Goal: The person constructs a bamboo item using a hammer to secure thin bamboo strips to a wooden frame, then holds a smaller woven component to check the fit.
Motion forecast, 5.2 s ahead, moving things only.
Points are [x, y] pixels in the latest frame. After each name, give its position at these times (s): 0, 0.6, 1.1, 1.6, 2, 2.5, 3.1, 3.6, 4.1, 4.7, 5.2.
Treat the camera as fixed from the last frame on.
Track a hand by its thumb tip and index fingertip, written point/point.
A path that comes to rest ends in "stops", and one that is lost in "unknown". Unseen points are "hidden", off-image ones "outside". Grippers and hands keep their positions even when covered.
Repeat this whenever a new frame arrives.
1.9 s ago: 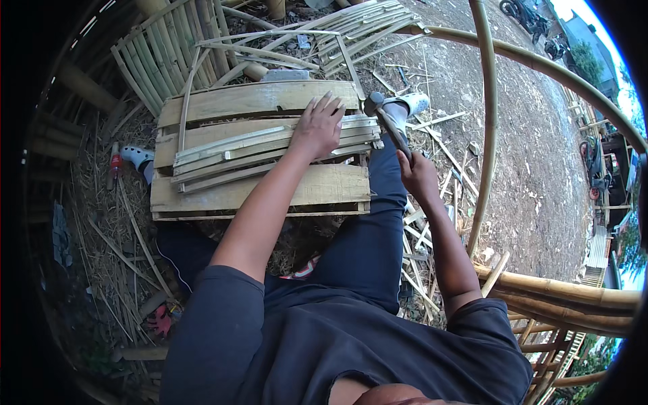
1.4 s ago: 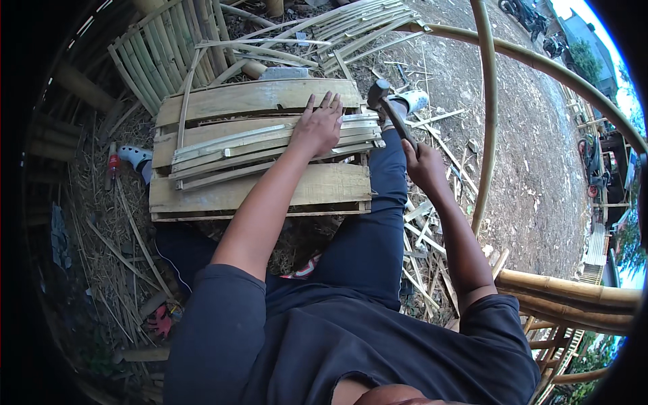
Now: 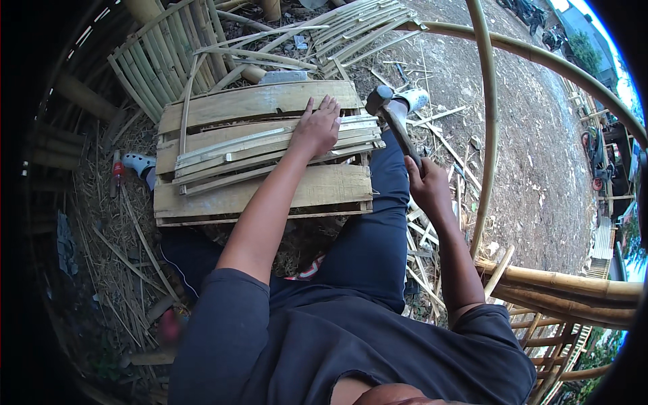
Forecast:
wooden-handled hammer: [394, 123] [324, 202] [333, 206] [333, 206] [333, 206] [333, 206] [333, 206] [333, 206] [333, 206] [333, 206] [327, 205]
partly slatted bamboo frame: [274, 142] [278, 139] [273, 137] [277, 139] [263, 163] [233, 188] [226, 199] [227, 200] [234, 198] [264, 168] [269, 154]
left hand: [337, 119]/[336, 104] [209, 132]/[198, 115] [181, 160]/[179, 163] [168, 169]/[170, 169] [169, 174]/[159, 159] [262, 211]/[261, 161] [266, 228]/[279, 179] [269, 235]/[292, 186] [277, 237]/[301, 188] [348, 192]/[349, 145] [352, 186]/[348, 134]
right hand: [406, 159]/[417, 177] [349, 223]/[362, 212] [373, 119]/[368, 136] [379, 132]/[381, 147] [340, 183]/[348, 184] [332, 203]/[308, 205] [317, 171]/[316, 184] [325, 179]/[327, 192] [332, 180]/[334, 194] [367, 137]/[365, 148] [352, 206]/[369, 195]

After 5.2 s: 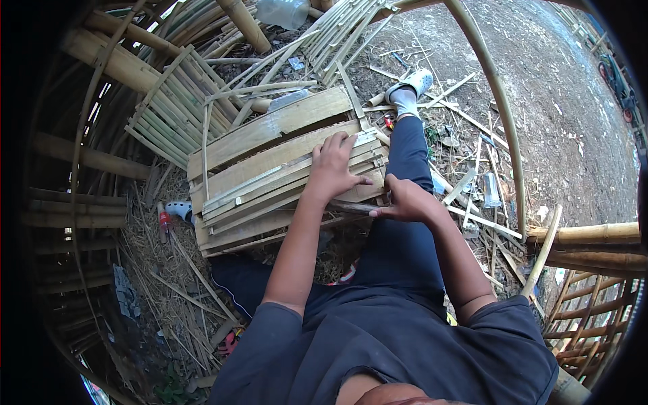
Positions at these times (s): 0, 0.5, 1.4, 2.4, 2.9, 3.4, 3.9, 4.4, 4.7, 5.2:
wooden-handled hammer: [352, 207] [360, 216] [396, 128] [386, 121] [383, 131] [378, 120] [388, 116] [389, 129] [383, 136] [354, 196]
left hand: [372, 183]/[355, 134] [368, 171]/[354, 125] [352, 144]/[351, 132] [346, 146]/[346, 140] [348, 144]/[346, 146] [348, 143]/[346, 143] [350, 143]/[347, 147] [350, 145]/[348, 149] [346, 144]/[344, 147] [319, 128]/[330, 126]
right hand: [376, 202]/[393, 188] [388, 238]/[405, 235] [419, 160]/[435, 174] [420, 141]/[441, 144] [414, 148]/[439, 154] [418, 137]/[442, 140] [422, 139]/[445, 143] [417, 148]/[441, 158] [416, 158]/[436, 172] [381, 209]/[399, 201]

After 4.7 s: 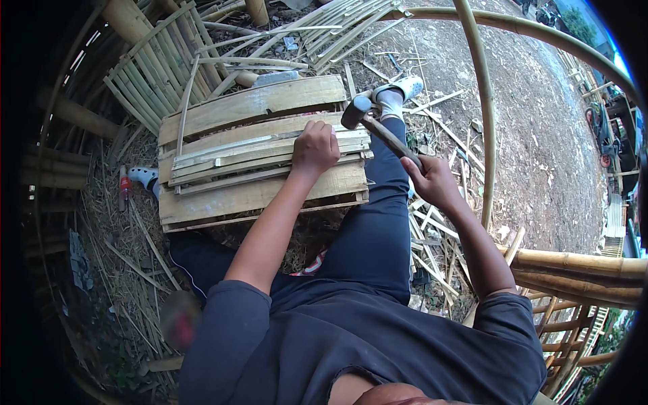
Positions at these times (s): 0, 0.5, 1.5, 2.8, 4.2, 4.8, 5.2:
wooden-handled hammer: [382, 134] [336, 188] [344, 196] [344, 196] [328, 196] [382, 175] [377, 147]
partly slatted bamboo frame: [265, 147] [268, 144] [272, 133] [260, 151] [251, 148] stops
left hand: [331, 133]/[328, 136] [306, 113]/[317, 113] [329, 157]/[332, 110] [314, 179]/[317, 134] [333, 131]/[331, 99] [332, 135]/[328, 113] [331, 144]/[329, 127]
right hand: [402, 160]/[417, 177] [356, 204]/[375, 199] [374, 112]/[357, 120] [339, 154]/[343, 131] [356, 212]/[363, 201] [395, 209]/[403, 217] [394, 174]/[403, 178]

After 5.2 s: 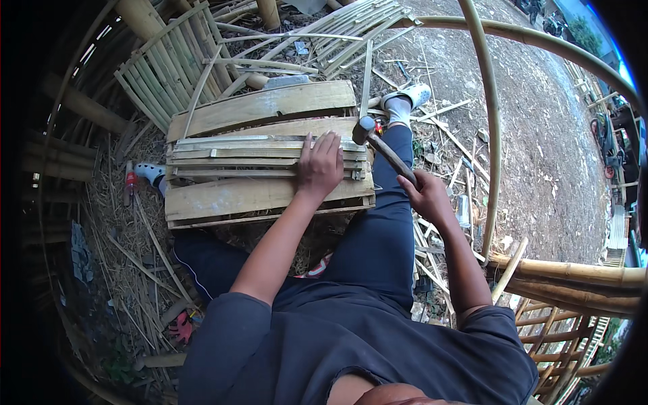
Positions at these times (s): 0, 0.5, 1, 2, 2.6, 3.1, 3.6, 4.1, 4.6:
wooden-handled hammer: [385, 151] [381, 149] [381, 141] [383, 148] [369, 137] [378, 148] [374, 148] [377, 136] [385, 146]
left hand: [339, 147]/[337, 131] [340, 146]/[339, 137] [339, 147]/[337, 143] [338, 149]/[338, 144] [336, 149]/[322, 126] [346, 148]/[324, 126] [346, 147]/[323, 125] [346, 151]/[324, 129] [350, 151]/[329, 128]
right hand: [400, 179]/[409, 183] [403, 169]/[423, 178] [406, 162]/[428, 172] [409, 165]/[429, 171] [400, 160]/[422, 165] [406, 167]/[425, 169] [406, 165]/[425, 168] [410, 158]/[432, 162] [411, 168]/[430, 171]

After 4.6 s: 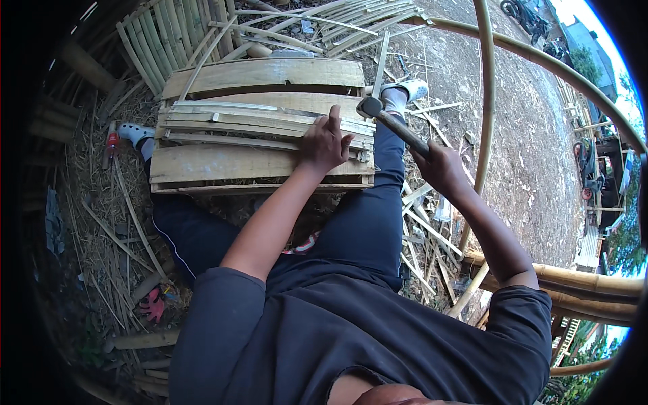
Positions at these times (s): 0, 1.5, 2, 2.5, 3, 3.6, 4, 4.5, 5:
wooden-handled hammer: [396, 126] [398, 119] [409, 142] [372, 179] [267, 180] [254, 171] [261, 169] [263, 174] [280, 94]
left hand: [352, 129]/[334, 104] [351, 134]/[334, 107] [347, 136]/[343, 115] [306, 140]/[304, 115] [285, 188]/[276, 178] [271, 185]/[259, 165] [277, 187]/[267, 165] [278, 188]/[271, 168] [276, 113]/[277, 90]
right hand: [411, 152]/[427, 158] [416, 149]/[434, 160] [419, 170]/[427, 192] [376, 212]/[383, 229] [307, 209]/[313, 202] [373, 115]/[370, 130] [366, 108]/[370, 129] [362, 115]/[368, 131] [376, 124]/[375, 146]

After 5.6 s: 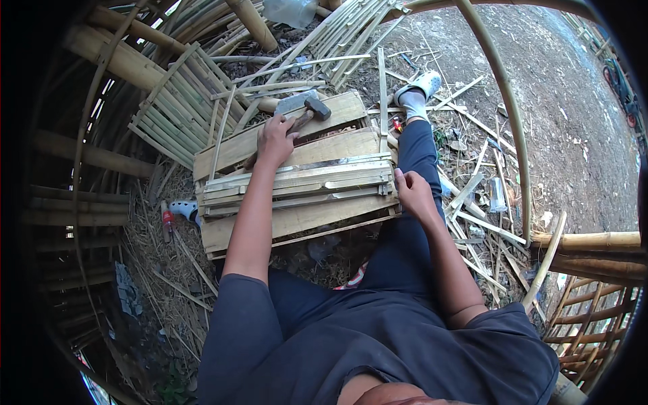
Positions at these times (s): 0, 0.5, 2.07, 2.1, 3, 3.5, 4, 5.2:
partly slatted bamboo frame: [295, 175] [293, 173] [293, 167] [289, 166] [265, 219] [267, 237] [268, 238] hidden
left hand: [295, 134]/[294, 120] [313, 167]/[308, 160] [290, 169]/[291, 168] [281, 168]/[285, 169] [222, 241]/[233, 226] [318, 316]/[297, 301] [315, 312]/[292, 305] [233, 379]/[240, 343]
right hand: [395, 172]/[401, 185] [367, 179]/[387, 165] [390, 103]/[384, 114] [388, 102]/[380, 109] [336, 202]/[330, 191] [363, 204]/[358, 197] [364, 204]/[354, 196] unknown

